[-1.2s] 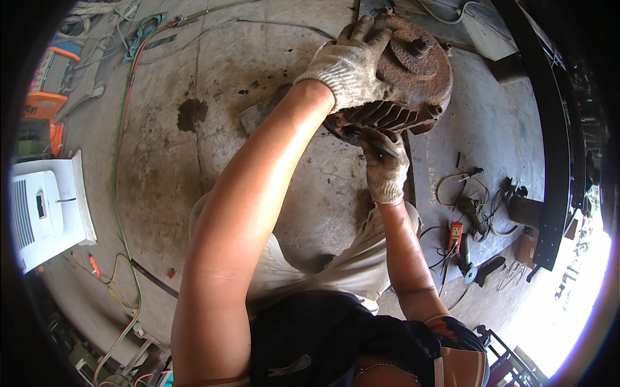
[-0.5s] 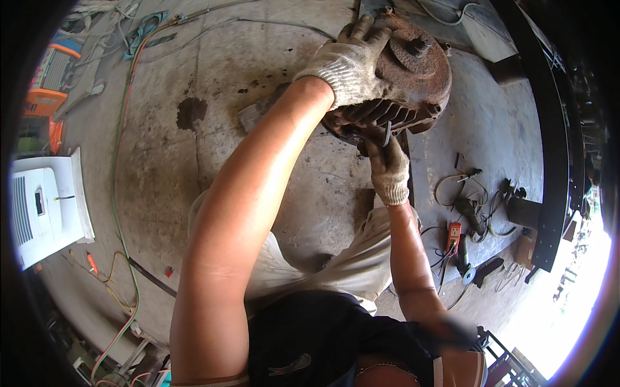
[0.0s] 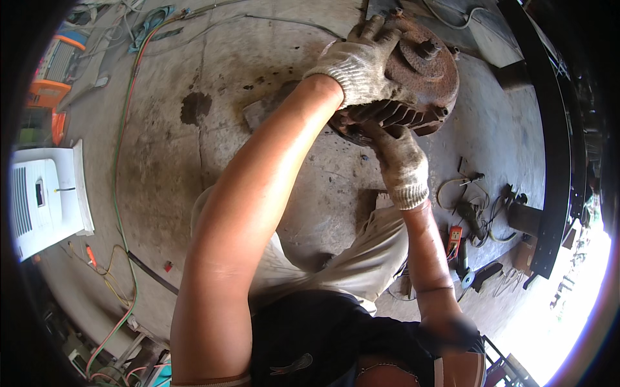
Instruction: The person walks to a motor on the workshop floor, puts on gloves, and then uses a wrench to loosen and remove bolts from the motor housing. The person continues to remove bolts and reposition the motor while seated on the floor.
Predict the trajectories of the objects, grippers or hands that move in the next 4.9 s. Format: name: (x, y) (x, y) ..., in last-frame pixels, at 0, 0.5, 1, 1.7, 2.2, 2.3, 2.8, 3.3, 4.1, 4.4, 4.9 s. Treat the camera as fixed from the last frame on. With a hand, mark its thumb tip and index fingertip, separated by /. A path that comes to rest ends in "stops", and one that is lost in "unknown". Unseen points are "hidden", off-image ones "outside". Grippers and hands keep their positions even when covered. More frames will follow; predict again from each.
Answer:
right hand: (379, 144)/(369, 120) (384, 156)/(377, 125) (378, 151)/(371, 139) (378, 142)/(382, 130) (386, 137)/(382, 126) (392, 140)/(383, 130) (389, 139)/(370, 120) (366, 150)/(362, 123) (376, 147)/(366, 133) (383, 140)/(383, 125) (379, 145)/(376, 134)

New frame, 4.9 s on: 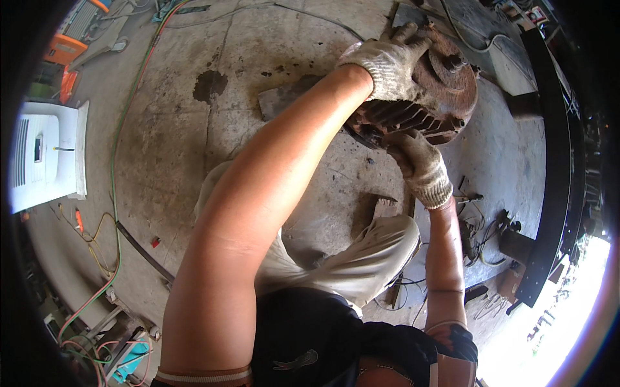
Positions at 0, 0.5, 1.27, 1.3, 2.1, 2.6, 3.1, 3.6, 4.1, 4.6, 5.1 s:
thin metal hex wrench: hidden hidden (385, 143) (388, 151) (399, 152) (404, 129) (412, 138) (420, 147) (414, 162) (425, 152) (427, 147)
right hand: (393, 147)/(391, 136) (407, 152)/(392, 129) (383, 153)/(382, 138) (378, 157)/(382, 141) (396, 146)/(396, 130) (400, 132)/(392, 124) (386, 173)/(394, 162) (424, 158)/(403, 157) (449, 177)/(432, 178) (451, 154)/(439, 158) (435, 154)/(440, 144)

